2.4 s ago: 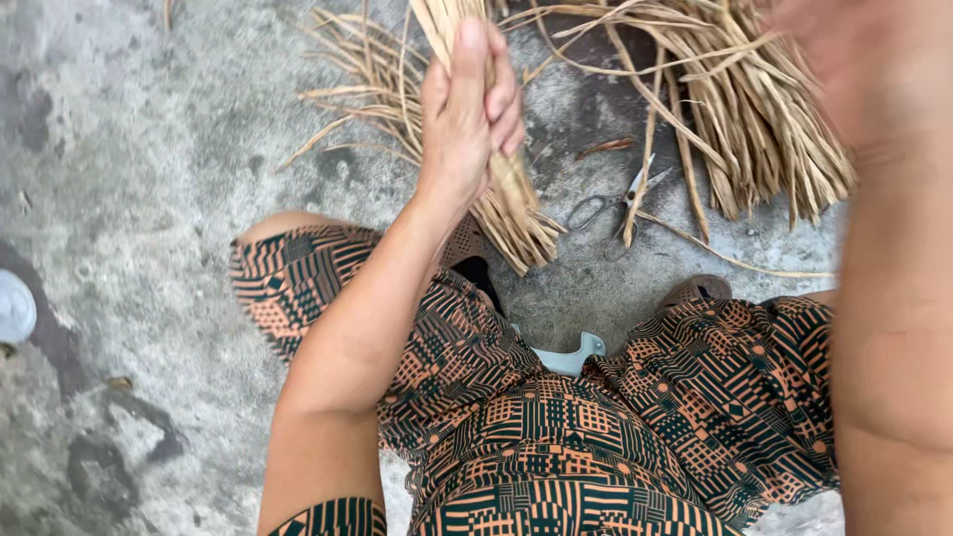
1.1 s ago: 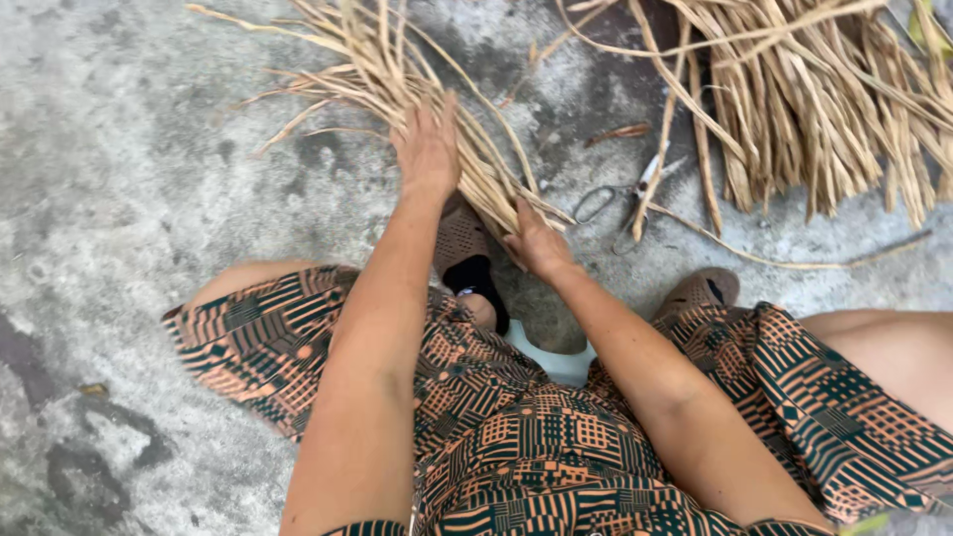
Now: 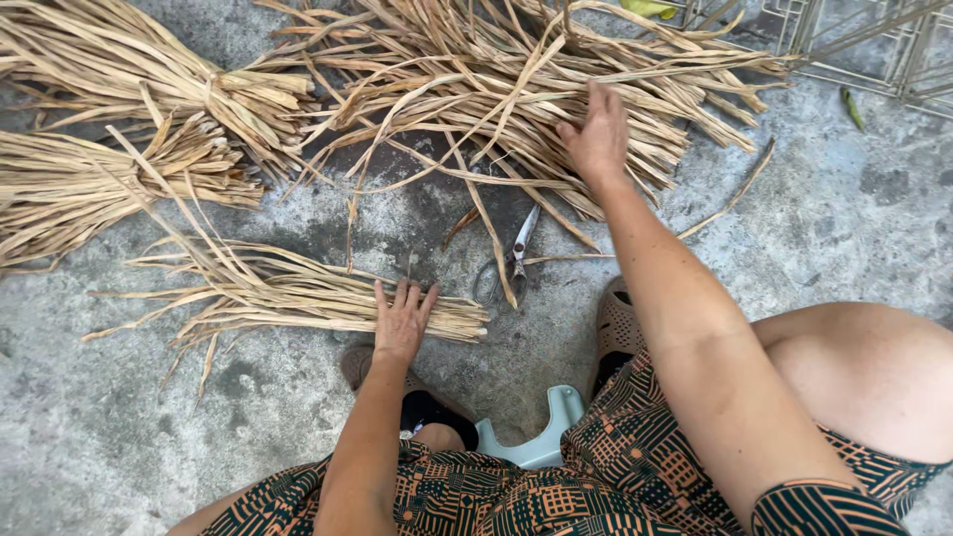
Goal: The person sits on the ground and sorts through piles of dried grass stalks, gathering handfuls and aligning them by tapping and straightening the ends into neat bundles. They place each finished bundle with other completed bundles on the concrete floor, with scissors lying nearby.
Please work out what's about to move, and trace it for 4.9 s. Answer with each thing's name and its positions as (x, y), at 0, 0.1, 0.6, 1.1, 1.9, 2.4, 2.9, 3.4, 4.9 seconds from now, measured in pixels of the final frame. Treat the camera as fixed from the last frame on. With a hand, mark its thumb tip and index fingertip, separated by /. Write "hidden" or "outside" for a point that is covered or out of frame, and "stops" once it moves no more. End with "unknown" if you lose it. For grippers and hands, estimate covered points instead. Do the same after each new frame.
long handful of dried grass stalks: hidden hidden (542, 127) (553, 153) (363, 348) (250, 413) (37, 455) outside (155, 413)
left hand: (419, 311)/(437, 278) (419, 312)/(442, 271) (465, 329)/(454, 263) (493, 354)/(489, 312) (438, 340)/(466, 271) outside/(311, 435) outside outside (223, 406)/(210, 315)
right hand: (555, 123)/(588, 73) (552, 130)/(598, 57) (564, 156)/(584, 112) (606, 189)/(614, 146) (484, 435)/(469, 400) (456, 465)/(443, 393) (532, 354)/(509, 261) (457, 388)/(454, 384) (430, 436)/(429, 416)

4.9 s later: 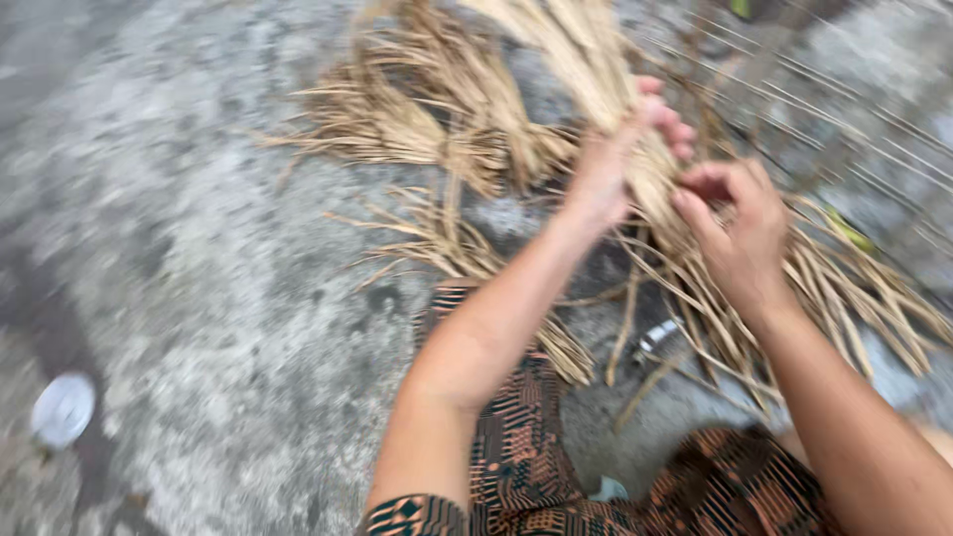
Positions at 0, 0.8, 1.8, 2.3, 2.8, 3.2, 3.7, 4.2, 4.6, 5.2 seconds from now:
long handful of dried grass stalks: (610, 104) (656, 101) (551, 178) (492, 231) (530, 196) (584, 186) (502, 233) (493, 242) (557, 200) (542, 234)
left hand: (655, 103)/(658, 83) (700, 119)/(715, 132) (546, 73)/(545, 92) (417, 84)/(421, 95) (395, 70)/(405, 67) (602, 170)/(609, 179) (461, 98)/(469, 115) (381, 71)/(389, 84) (428, 93)/(473, 113) (535, 145)/(535, 154)
right hand: (691, 192)/(701, 178) (675, 196)/(687, 142) (619, 342)/(639, 371) (626, 423)/(654, 445) (644, 359)/(683, 390) (597, 292)/(613, 317) (590, 397)/(632, 427) (631, 402)/(648, 420) (652, 328)/(671, 359) (579, 338)/(597, 375)

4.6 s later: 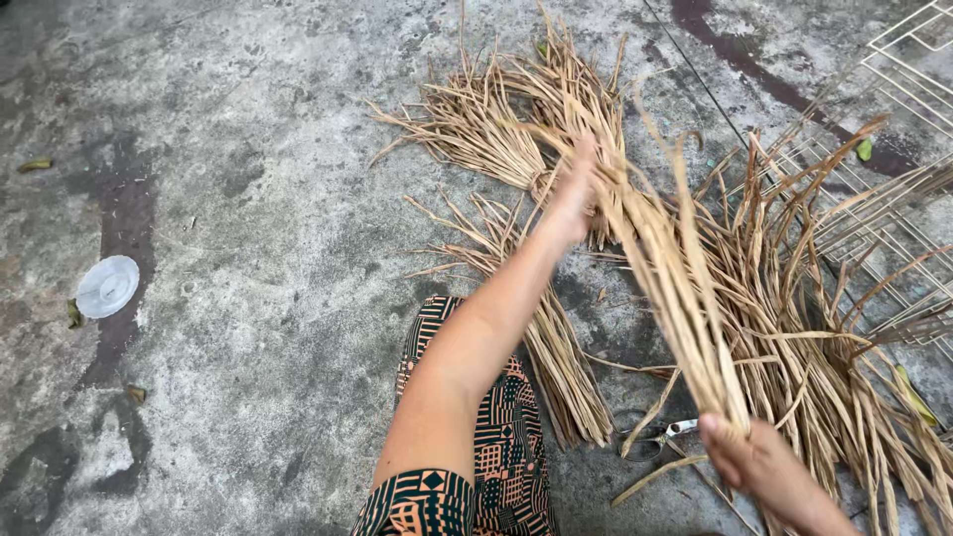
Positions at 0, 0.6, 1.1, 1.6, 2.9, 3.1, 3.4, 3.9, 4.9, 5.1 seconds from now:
aligned bundle of dried grass stalks: (548, 328) (548, 328) (548, 328) (548, 328) (548, 328) (548, 328) (548, 328) (534, 300) (558, 323) (558, 323)
long handful of dried grass stalks: (663, 268) (641, 294) (600, 252) (556, 274) (518, 295) (514, 303) (533, 317) (531, 307) hidden hidden
gathered bunch of pale dried stalks: hidden hidden hidden hidden hidden hidden hidden hidden (742, 443) (760, 433)
left hand: (587, 134)/(612, 164) (660, 212)/(656, 219) (602, 141)/(603, 147) (532, 108)/(532, 134) unknown
right hand: (709, 421)/(717, 459) (646, 402)/(653, 445) (631, 444)/(653, 480) (626, 472)/(636, 488) (534, 358)/(547, 366) (525, 369)/(549, 372) (532, 378)/(560, 380) (587, 386)/(598, 375) (722, 445)/(723, 451) (742, 436)/(742, 442)

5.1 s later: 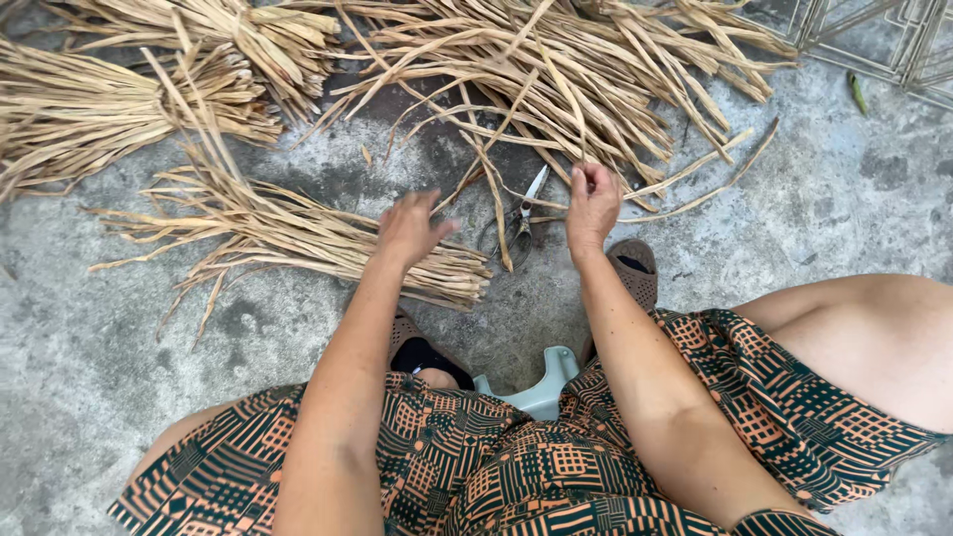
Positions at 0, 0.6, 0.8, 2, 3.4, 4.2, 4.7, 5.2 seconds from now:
gathered bunch of pale dried stalks: (581, 141) (528, 152) (226, 197) (161, 124) (409, 183) (195, 170) (245, 136) (263, 119)
single dried grass stalk: hidden hidden hidden (389, 96) (424, 175) hidden hidden hidden
single dried grass stalk: hidden hidden hidden hidden hidden (378, 61) (310, 135) hidden
left hand: (467, 226)/(444, 184) (409, 231)/(404, 230) (197, 137)/(251, 145) (170, 135)/(183, 123) (415, 221)/(425, 211) (219, 227)/(273, 221) (272, 155)/(308, 184) (282, 102)/(327, 124)
right hand: (570, 159)/(574, 164) (614, 81)/(597, 79) (590, 85)/(570, 69) (493, 138)/(481, 130) (419, 193)/(427, 189) (378, 48)/(386, 40) (334, 201)/(324, 201) (592, 141)/(590, 137)

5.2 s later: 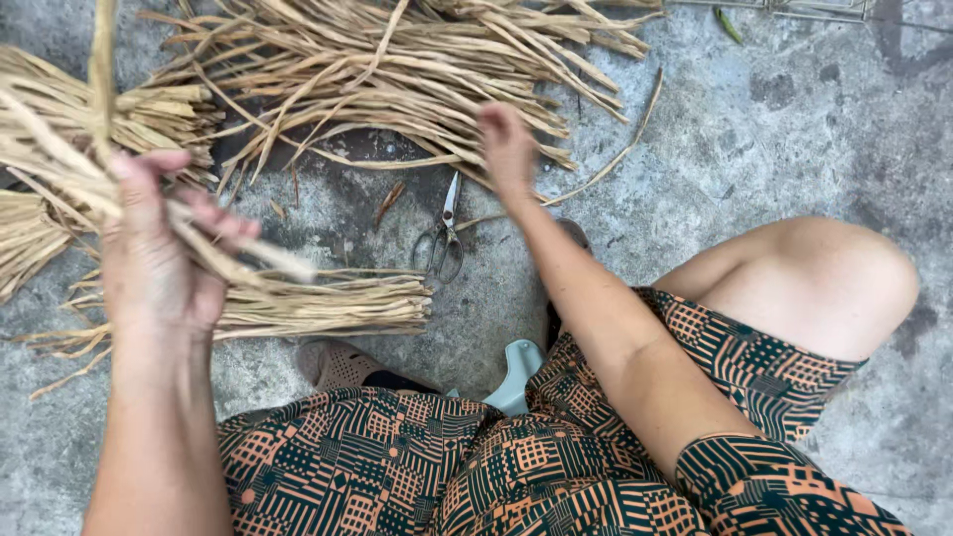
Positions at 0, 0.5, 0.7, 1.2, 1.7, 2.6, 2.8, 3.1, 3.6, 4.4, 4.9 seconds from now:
gathered bunch of pale dried stalks: (112, 186) (80, 149) (72, 149) (314, 148) outside outside outside outside (206, 138) (121, 118) (191, 114)
handful of brownish dried stalks: hidden hidden hidden hidden (501, 25) outside outside outside (323, 144) (275, 105) (271, 95)
long curved dried stalk: (596, 179) (593, 169) (626, 116) (368, 78) hidden hidden hidden hidden hidden hidden hidden
left hand: (123, 165)/(185, 173) (123, 137)/(156, 129) (129, 129)/(170, 128) (354, 181)/(380, 153) (37, 151)/(104, 151) outside outside (33, 157)/(84, 151) (260, 132)/(288, 140) (215, 113)/(224, 96) (288, 144)/(292, 133)
right hand: (479, 120)/(476, 116) (563, 174)/(571, 174) (578, 125)/(576, 124) outside (474, 60)/(501, 11) (493, 15)/outside (506, 11)/outside outside (311, 173)/(308, 167) (234, 75)/(218, 33) (228, 74)/(196, 27)

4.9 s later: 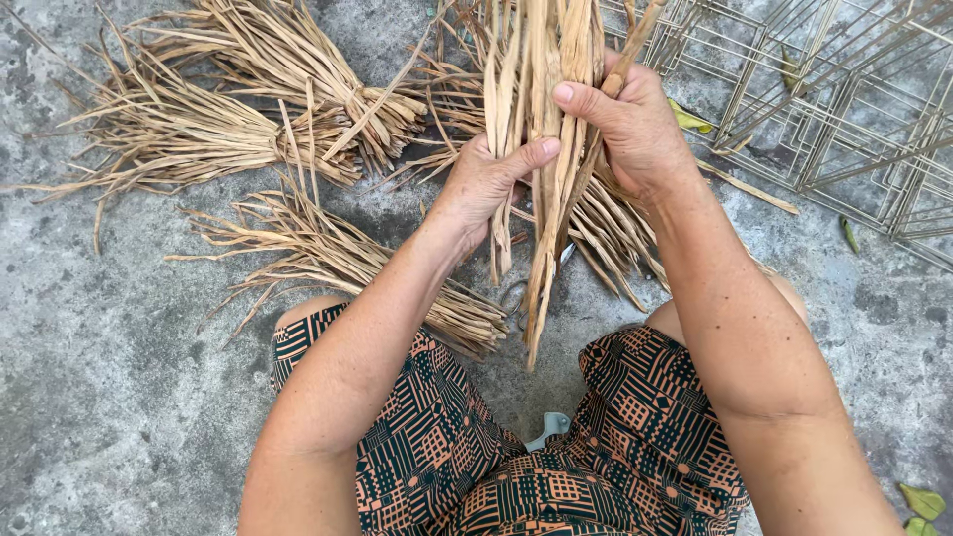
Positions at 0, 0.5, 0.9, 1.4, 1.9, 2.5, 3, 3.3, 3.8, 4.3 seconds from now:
gathered bunch of pale dried stalks: (503, 104) (477, 94) (490, 87) (524, 106) (534, 120) (579, 138) (451, 90) (464, 83) (431, 76) (451, 62)
handful of brownish dried stalks: (573, 112) (651, 86) (571, 124) (618, 72) (637, 76) (611, 104) hidden hidden hidden hidden
left hand: (552, 146)/(547, 143) (497, 102)/(508, 103) (518, 111)/(527, 98) (543, 141)/(552, 137) (569, 174)/(569, 148) (610, 209)/(606, 200) (488, 80)/(489, 74) (498, 90)/(503, 71) (482, 74)/(459, 41) (504, 93)/(505, 66)
right hand: (564, 90)/(555, 59) (620, 29)/(615, 31) (529, 110)/(529, 104) (581, 54)/(584, 55) outside/(632, 6) (650, 1)/(631, 23) (521, 166)/(521, 118) (517, 187)/(507, 137) (583, 106)/(516, 114) (571, 96)/(518, 107)

